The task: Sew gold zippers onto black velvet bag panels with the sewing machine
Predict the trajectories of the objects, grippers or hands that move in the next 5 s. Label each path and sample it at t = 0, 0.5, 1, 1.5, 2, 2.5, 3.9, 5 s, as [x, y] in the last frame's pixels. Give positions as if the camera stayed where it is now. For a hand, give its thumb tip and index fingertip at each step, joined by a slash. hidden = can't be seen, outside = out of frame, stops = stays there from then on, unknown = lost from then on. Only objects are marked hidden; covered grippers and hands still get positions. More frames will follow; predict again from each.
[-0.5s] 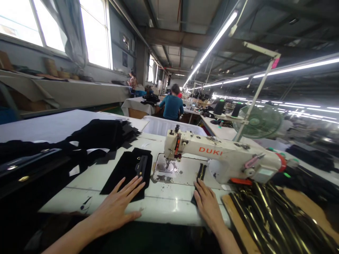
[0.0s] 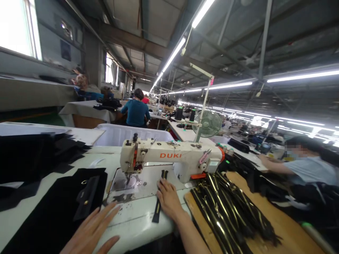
gold zipper with black tape: [160, 195] [144, 208] [140, 204] [132, 217] [125, 217] [128, 215] [128, 205] [126, 203]
black velvet panel with leather trim: [66, 208] [66, 208] [66, 208] [66, 208] [66, 208] [71, 206] [104, 196] [104, 195]
left hand: [112, 236]/[117, 209] [138, 227]/[141, 209] unknown
right hand: [160, 193]/[157, 184] [148, 202]/[144, 193] [143, 192]/[147, 195] [131, 207]/[131, 208] [127, 201]/[135, 201] [130, 197]/[126, 194] [129, 199]/[126, 192] [128, 196]/[127, 185]

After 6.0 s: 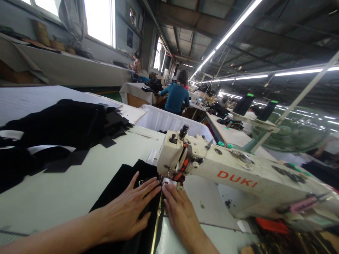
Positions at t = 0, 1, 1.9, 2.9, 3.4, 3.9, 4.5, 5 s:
gold zipper with black tape: [158, 217] [189, 214] [157, 241] [159, 212] [158, 215] [158, 218] [158, 216] [160, 204]
black velvet panel with leather trim: [131, 203] [134, 214] [119, 226] [128, 202] [131, 196] [130, 197] [130, 197] [134, 183]
left hand: [146, 208]/[164, 186] [136, 230]/[133, 234] outside [136, 245]/[161, 241] outside/[163, 218] outside/[165, 222] outside/[164, 226] [144, 249]/[167, 208]
right hand: [168, 199]/[161, 186] [210, 226]/[197, 232] outside [167, 218]/[154, 201] [171, 189]/[166, 185] [171, 183]/[169, 182] [171, 179]/[169, 176] [170, 199]/[163, 186]

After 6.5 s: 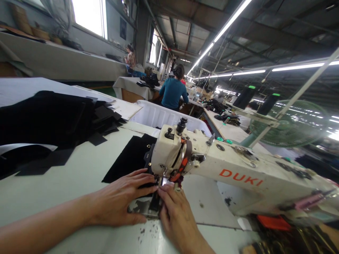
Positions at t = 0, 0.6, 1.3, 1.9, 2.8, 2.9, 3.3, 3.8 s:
gold zipper with black tape: [159, 183] [163, 185] [157, 225] [154, 249] outside stops
black velvet panel with leather trim: [133, 162] [133, 163] [191, 212] [195, 228] outside stops
plain black velvet panel: hidden hidden [33, 109] outside outside outside outside hidden
left hand: [143, 220]/[160, 189] [146, 183]/[153, 172] [89, 130]/[86, 124] [40, 97]/[53, 110] [107, 206]/[120, 185] [103, 208]/[115, 185] [82, 211]/[65, 212] unknown
right hand: [167, 206]/[156, 189] [166, 204]/[156, 193] [180, 211]/[169, 202] [161, 219]/[157, 201] outside/[128, 250] outside/[128, 250] outside/[129, 241] outside

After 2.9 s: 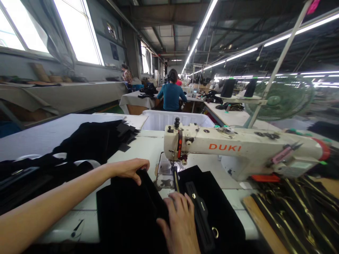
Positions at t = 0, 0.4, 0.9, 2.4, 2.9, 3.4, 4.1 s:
gold zipper with black tape: [179, 196] [179, 196] [179, 196] [179, 196] [179, 196] [179, 196] [171, 179]
black velvet panel with leather trim: [210, 207] [210, 207] [210, 207] [210, 207] [210, 207] [210, 207] [197, 184]
plain black velvet panel: [130, 212] [125, 221] [115, 238] [105, 245] [146, 223] [153, 209] [148, 188]
left hand: [141, 186]/[145, 172] [133, 182]/[125, 182] [103, 201]/[90, 215] [124, 197]/[125, 197] [167, 179]/[168, 182] [177, 196]/[181, 192] [171, 193]/[176, 174]
right hand: [160, 217]/[162, 201] [167, 215]/[161, 193] [147, 216]/[147, 201] outside/[146, 246] unknown

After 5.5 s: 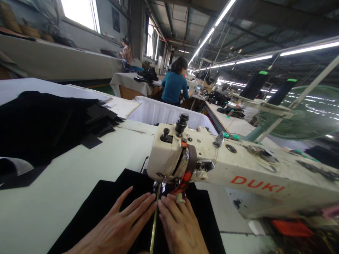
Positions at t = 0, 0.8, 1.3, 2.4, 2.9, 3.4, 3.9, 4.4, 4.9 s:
gold zipper with black tape: [155, 224] [154, 227] [157, 222] outside outside outside [154, 248] [155, 234] [157, 209]
black velvet panel with leather trim: [193, 222] [194, 224] [193, 218] [200, 253] outside outside [201, 252] [197, 244] [193, 220]
plain black velvet panel: [109, 215] [109, 218] [117, 209] outside outside outside [96, 247] [96, 244] [110, 213]
left hand: [140, 242]/[161, 206] [143, 246]/[163, 203] [148, 231]/[162, 194] outside outside outside outside outside outside/[152, 250]
right hand: [165, 212]/[156, 203] [165, 211]/[157, 201] [170, 203]/[159, 191] outside outside outside outside outside [155, 238]/[147, 241]

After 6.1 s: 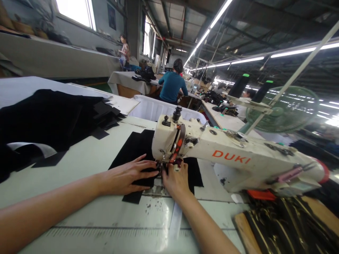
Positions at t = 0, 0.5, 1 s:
left hand: [146, 185]/[161, 174] [140, 183]/[161, 177] [140, 177]/[160, 170]
right hand: [165, 167]/[165, 166] [164, 178]/[160, 173] [163, 175]/[159, 169]

